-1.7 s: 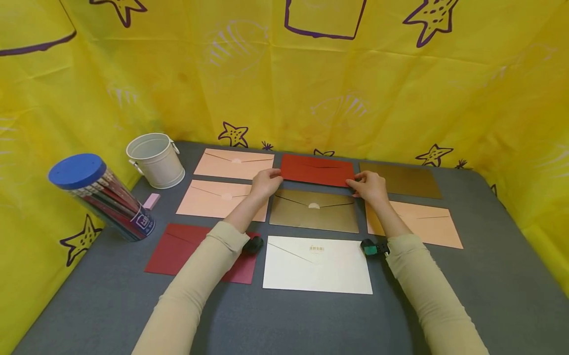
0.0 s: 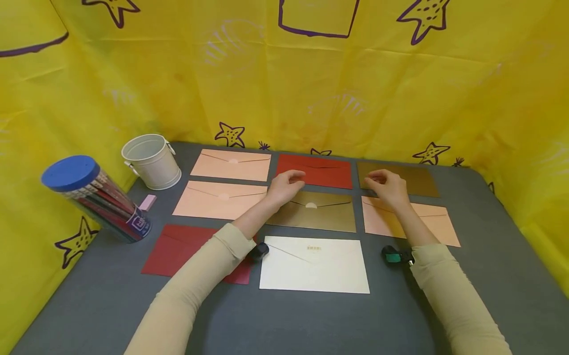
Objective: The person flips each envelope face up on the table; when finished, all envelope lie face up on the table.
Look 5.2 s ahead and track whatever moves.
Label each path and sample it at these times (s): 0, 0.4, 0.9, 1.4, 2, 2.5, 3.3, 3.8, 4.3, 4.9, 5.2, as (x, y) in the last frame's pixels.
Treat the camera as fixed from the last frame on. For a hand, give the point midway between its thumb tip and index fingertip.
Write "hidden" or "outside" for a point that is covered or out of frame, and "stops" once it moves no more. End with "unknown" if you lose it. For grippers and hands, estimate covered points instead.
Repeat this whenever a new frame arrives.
gold-brown envelope: (397, 179) (397, 179) (397, 179) (397, 179) (399, 176) (392, 172) (385, 159) (407, 146) (397, 169) (395, 166) (397, 173)
left hand: (302, 178) (341, 181) (365, 183) (362, 181) (369, 179) (363, 175) (367, 158) (376, 179) (361, 185) (353, 171) (355, 178)
right hand: (367, 178) (408, 176) (404, 184) (400, 188) (395, 184) (398, 180) (399, 164) (409, 148) (436, 159) (430, 173) (431, 179)

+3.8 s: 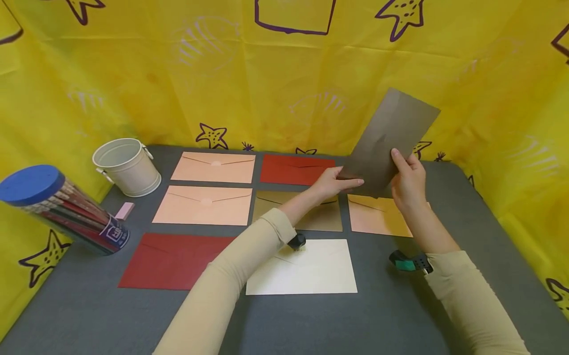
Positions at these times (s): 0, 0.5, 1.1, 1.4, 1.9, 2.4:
gold-brown envelope: (389, 143) (380, 167) (378, 164) (381, 170) (384, 179) hidden
left hand: (360, 178) (346, 184) (338, 170) (340, 177) (347, 182) unknown
right hand: (391, 146) (417, 156) (412, 170) (414, 175) (421, 182) unknown

